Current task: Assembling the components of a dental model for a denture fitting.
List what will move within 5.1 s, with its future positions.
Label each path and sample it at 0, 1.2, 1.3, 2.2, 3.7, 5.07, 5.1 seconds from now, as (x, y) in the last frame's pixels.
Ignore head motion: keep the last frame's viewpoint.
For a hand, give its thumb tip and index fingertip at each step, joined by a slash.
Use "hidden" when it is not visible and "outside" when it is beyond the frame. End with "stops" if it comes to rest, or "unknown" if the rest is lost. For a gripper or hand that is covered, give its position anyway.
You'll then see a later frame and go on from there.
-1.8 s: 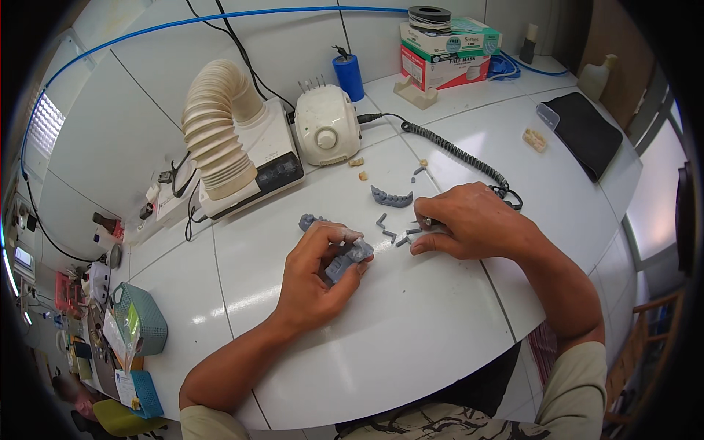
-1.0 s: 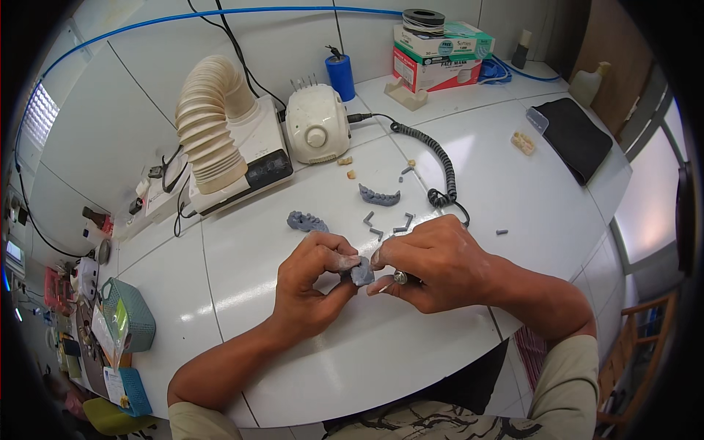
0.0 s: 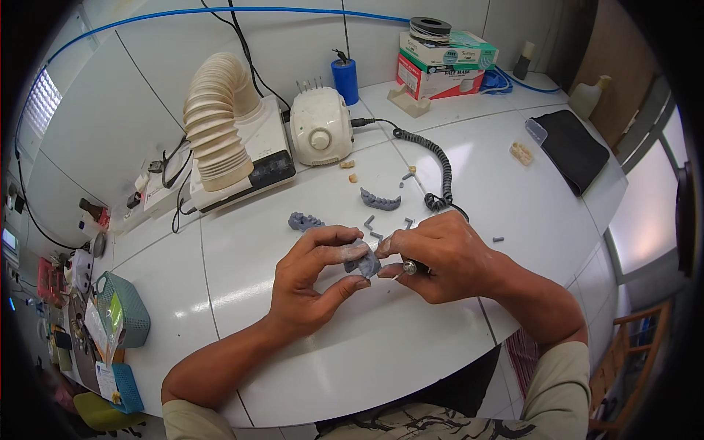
black rotary dental handpiece: (415, 267) (419, 262) (418, 259) (422, 256) (444, 176) (474, 175) (474, 175)
gray hook-shaped dental model with socket: (363, 261) (364, 257) (363, 257) (363, 255) (384, 289) stops
gray slim half-arch dental model: (381, 202) (381, 202) (381, 202) (381, 202) (381, 202) (339, 195) (341, 203)
left hand: (363, 280)/(365, 252) (359, 273)/(351, 241) (359, 274)/(348, 245) (362, 277)/(345, 247) (367, 293)/(381, 272) (378, 290)/(383, 271) (378, 290)/(383, 271)
right hand: (388, 275)/(387, 256) (385, 277)/(393, 250) (386, 275)/(391, 247) (397, 265)/(385, 242) (441, 190)/(431, 176) (364, 200)/(359, 190) (362, 200)/(358, 191)

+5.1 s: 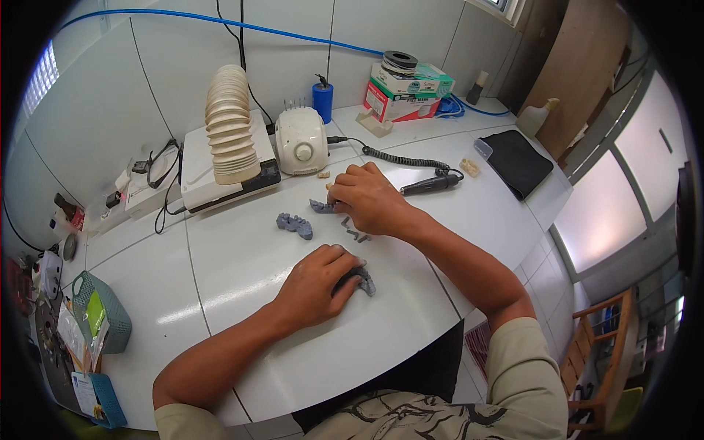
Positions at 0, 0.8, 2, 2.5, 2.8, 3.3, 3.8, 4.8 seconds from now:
gray hook-shaped dental model with socket: (361, 277) (361, 278) (353, 274) (316, 228) stops
gray slim half-arch dental model: (322, 207) (411, 249) (415, 265) (415, 265) (411, 252) (441, 256) (412, 277) (401, 292)
gray half-arch dental model with tooth gap: (295, 225) (295, 225) (370, 209) (407, 314) (407, 314) (399, 305) (399, 304) (387, 304)
left hand: (353, 283)/(358, 265) (358, 289)/(357, 263) (345, 278)/(350, 262) (368, 308)/(374, 275) (390, 332)/(388, 299) (379, 321)/(379, 298) (373, 319)/(376, 295) (375, 316)/(375, 294)
right hand: (336, 206)/(333, 198) (427, 258)/(428, 253) (365, 221)/(359, 199) (417, 290)/(426, 267) (415, 264)/(421, 251) (437, 269)/(441, 263) (425, 291)/(421, 279) (411, 307)/(409, 298)

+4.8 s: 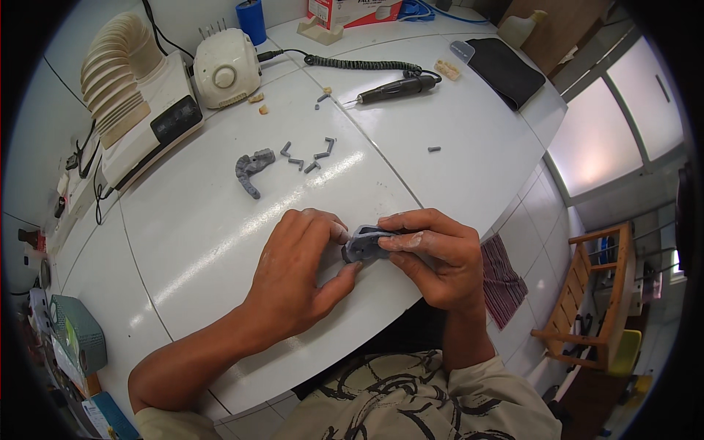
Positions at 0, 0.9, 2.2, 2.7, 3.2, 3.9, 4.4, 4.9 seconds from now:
gray slim half-arch dental model: (370, 238) (379, 244) stops
left hand: (345, 268)/(339, 240) (358, 288)/(347, 268) (344, 290)/(340, 244) (349, 290)/(350, 233) (355, 294)/(348, 238) (356, 296)/(346, 242) stops
right hand: (389, 253)/(384, 243) (392, 251)/(381, 234) (387, 280)/(393, 240) stops

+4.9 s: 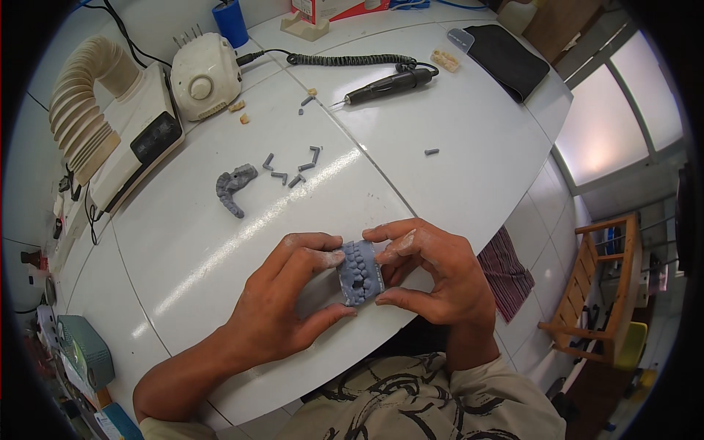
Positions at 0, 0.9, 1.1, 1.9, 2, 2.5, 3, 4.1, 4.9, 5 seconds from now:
gray slim half-arch dental model: (370, 269) (354, 279) (351, 280) (361, 279) (363, 276) (366, 278) (362, 268) (362, 274) stops
gray half-arch dental model with tooth gap: (351, 275) (341, 294) (339, 294) (332, 287) (339, 286) (348, 287) (338, 280) (359, 294) stops
left hand: (346, 312)/(336, 263) (360, 323)/(340, 249) (356, 323)/(339, 248) (346, 297)/(333, 264) (346, 299)/(341, 256) (338, 304)/(361, 239) (333, 295)/(357, 246) (334, 299)/(351, 250) (334, 300)/(356, 258) (333, 300)/(355, 258)
right hand: (379, 299)/(381, 259) (375, 303)/(371, 275) (375, 303)/(368, 274) (357, 318)/(363, 265) (358, 314)/(364, 261) (373, 306)/(367, 270) (376, 290)/(372, 268) (387, 286)/(380, 260) (388, 289)/(381, 266) (387, 289)/(382, 267)

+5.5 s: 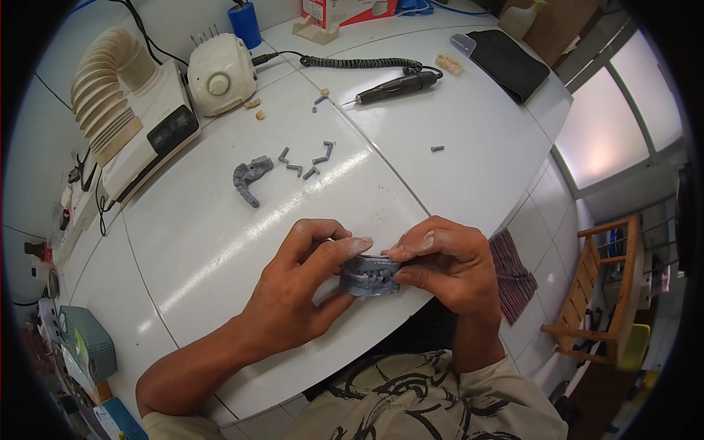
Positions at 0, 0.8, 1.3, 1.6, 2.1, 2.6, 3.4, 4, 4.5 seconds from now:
left hand: (345, 291)/(368, 246) (351, 292)/(372, 257) (347, 286)/(360, 249) (345, 286)/(347, 244) (344, 293)/(353, 252) (345, 287)/(360, 244) (344, 285)/(360, 249) (347, 291)/(356, 249) (350, 289)/(356, 241)
right hand: (396, 277)/(397, 258) (398, 281)/(401, 258) (393, 290)/(393, 249) (379, 290)/(380, 240) (386, 290)/(383, 250) (386, 292)/(402, 251) (371, 290)/(380, 253) (379, 286)/(375, 241) (381, 280)/(382, 241)

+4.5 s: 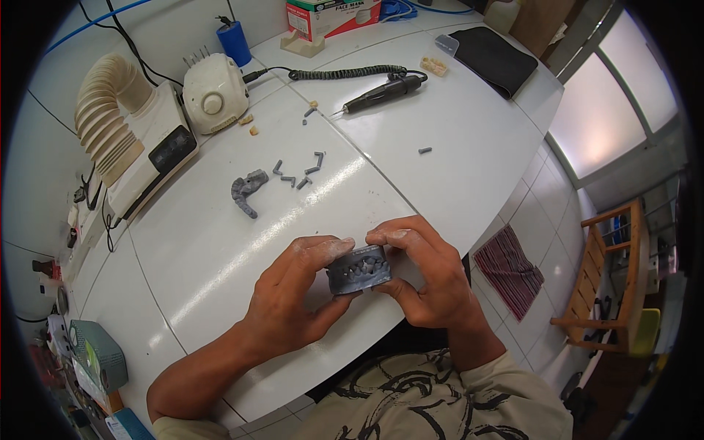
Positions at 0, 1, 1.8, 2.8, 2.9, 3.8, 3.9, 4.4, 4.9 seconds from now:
right hand: (377, 281)/(374, 243) (380, 276)/(387, 260) (384, 277)/(380, 248) (386, 278)/(382, 249) (386, 278)/(382, 249) (387, 281)/(379, 253) (388, 281)/(380, 253) (389, 278)/(376, 257) (382, 280)/(378, 248)

